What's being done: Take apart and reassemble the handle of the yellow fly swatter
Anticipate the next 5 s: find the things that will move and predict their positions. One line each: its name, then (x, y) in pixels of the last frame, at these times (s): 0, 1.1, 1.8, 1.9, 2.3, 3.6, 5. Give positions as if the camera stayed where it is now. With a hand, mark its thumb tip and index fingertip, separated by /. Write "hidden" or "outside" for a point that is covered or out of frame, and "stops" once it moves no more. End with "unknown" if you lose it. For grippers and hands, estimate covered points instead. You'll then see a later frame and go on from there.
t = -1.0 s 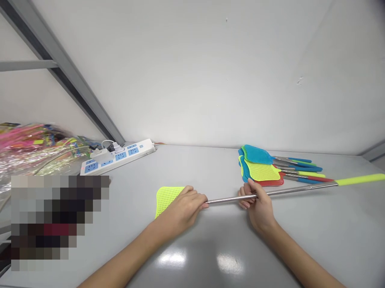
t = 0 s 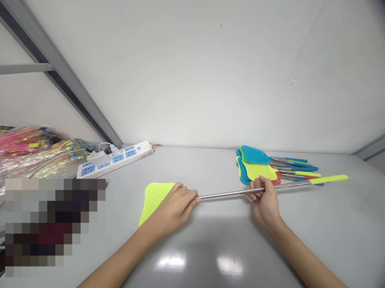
yellow fly swatter with extended metal handle: (244, 192) (241, 206) (238, 209) (238, 210) (239, 210) (243, 211) (241, 212)
left hand: (199, 200)/(192, 209) (186, 214)/(194, 218) (181, 220)/(192, 220) (181, 221)/(192, 221) (182, 220)/(193, 220) (191, 213)/(190, 224) (202, 205)/(192, 216)
right hand: (258, 176)/(263, 192) (261, 192)/(261, 208) (259, 196)/(258, 212) (259, 196)/(258, 212) (258, 196)/(258, 215) (256, 194)/(256, 214) (237, 215)/(235, 220)

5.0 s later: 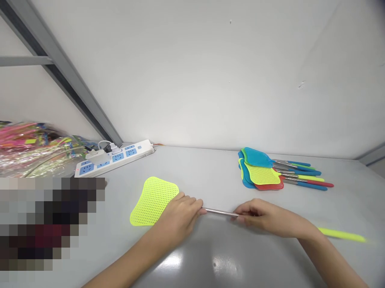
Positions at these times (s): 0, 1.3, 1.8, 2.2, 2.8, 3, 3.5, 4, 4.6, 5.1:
yellow fly swatter with extended metal handle: (245, 217) (248, 229) (246, 229) (245, 230) (244, 231) (246, 232) (237, 217) (242, 218) (244, 227) (245, 232)
left hand: (204, 209)/(194, 219) (211, 221)/(200, 228) (212, 222)/(201, 229) (212, 223)/(202, 230) (213, 223)/(202, 231) (212, 220)/(200, 230) (209, 212)/(198, 218) (209, 215)/(200, 221) (212, 224)/(219, 224) (213, 228)/(217, 229)
right hand: (241, 220)/(239, 225) (232, 225)/(240, 241) (231, 227)/(240, 239) (230, 226)/(239, 239) (227, 226)/(236, 239) (226, 224)/(232, 242) (225, 218)/(230, 229) (229, 217)/(239, 232) (228, 227)/(239, 240) (228, 230)/(239, 243)

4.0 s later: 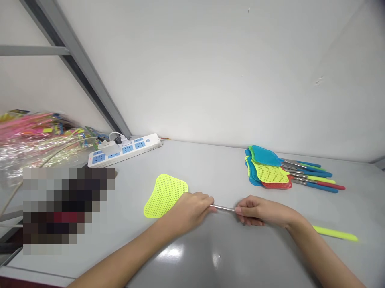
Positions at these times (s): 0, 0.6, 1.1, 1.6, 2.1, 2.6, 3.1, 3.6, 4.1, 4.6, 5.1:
yellow fly swatter with extended metal handle: (248, 213) (250, 222) (250, 226) (250, 229) (249, 228) (251, 223) (251, 222) (250, 223) (253, 226) (254, 228) (255, 230)
left hand: (215, 208)/(206, 213) (218, 217)/(224, 217) (219, 220)/(222, 222) (221, 224)/(220, 227) (221, 220)/(218, 223) (218, 219)/(207, 225) (213, 228)/(200, 230) (216, 234)/(203, 238) (216, 233)/(205, 237) (217, 236)/(205, 239) (218, 237)/(206, 239)
right hand: (235, 211)/(245, 226) (234, 221)/(244, 234) (233, 224)/(244, 236) (232, 226)/(243, 238) (229, 220)/(236, 237) (237, 225)/(241, 237) (249, 226)/(259, 237) (253, 226)/(260, 237) (251, 230)/(261, 240) (251, 233)/(260, 242) (249, 234)/(258, 244)

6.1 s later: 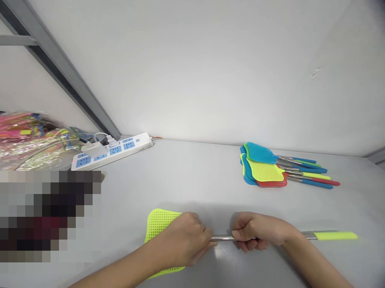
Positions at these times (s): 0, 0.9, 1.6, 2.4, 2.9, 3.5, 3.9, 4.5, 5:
yellow fly swatter with extended metal handle: (251, 238) (248, 233) (243, 223) (244, 231) (244, 235) (246, 235) (247, 231) (251, 226) (247, 221)
left hand: (213, 245)/(200, 246) (209, 236)/(194, 238) (204, 225)/(191, 231) (205, 232)/(194, 236) (207, 235)/(196, 239) (210, 236)/(198, 239) (208, 230)/(195, 233) (211, 229)/(196, 232) (204, 226)/(190, 228)
right hand: (234, 239)/(244, 252) (233, 237)/(229, 238) (237, 224)/(245, 238) (234, 229)/(247, 242) (232, 232)/(247, 245) (230, 231)/(245, 245) (230, 224)/(238, 245) (242, 234)/(244, 238) (245, 225)/(250, 236)

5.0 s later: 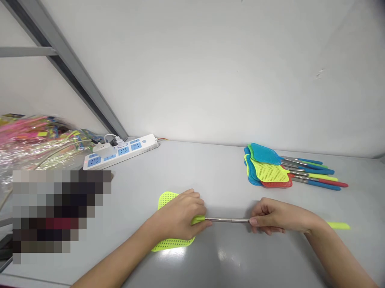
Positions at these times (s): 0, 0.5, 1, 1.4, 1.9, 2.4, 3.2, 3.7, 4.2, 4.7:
yellow fly swatter with extended metal handle: (253, 221) (253, 224) (255, 225) (256, 227) (254, 228) (252, 231) (253, 232) (253, 232) (250, 224) (250, 222)
left hand: (210, 224)/(196, 226) (210, 226)/(197, 229) (211, 228)/(199, 230) (211, 229)/(199, 231) (212, 230)/(200, 232) (215, 233)/(202, 235) (218, 236)/(204, 238) (219, 238)/(203, 240) (215, 232)/(200, 232) (211, 224)/(201, 230)
right hand: (250, 224)/(255, 235) (246, 223)/(254, 238) (244, 225)/(254, 240) (241, 225)/(254, 239) (239, 227)/(252, 241) (238, 229)/(252, 244) (236, 229)/(251, 244) (239, 228)/(247, 249) (248, 233)/(252, 237) (246, 224)/(253, 236)

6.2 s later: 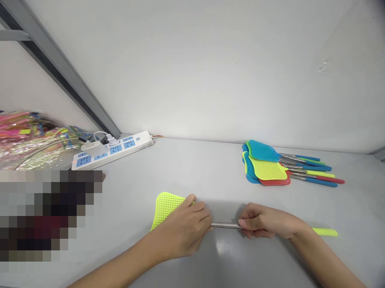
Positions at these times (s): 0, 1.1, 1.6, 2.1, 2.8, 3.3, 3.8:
yellow fly swatter with extended metal handle: (245, 226) (248, 233) (247, 229) (245, 228) (249, 237) (248, 233) (261, 223)
left hand: (210, 227)/(203, 233) (213, 231)/(205, 238) (210, 229)/(202, 234) (212, 229)/(204, 235) (215, 232)/(207, 241) (215, 234)/(203, 238) (211, 209)/(212, 191)
right hand: (237, 225)/(252, 241) (233, 229)/(248, 246) (233, 224)/(241, 247) (230, 230)/(233, 240) (229, 234)/(236, 250) (229, 237)/(228, 242) (237, 223)/(243, 233)

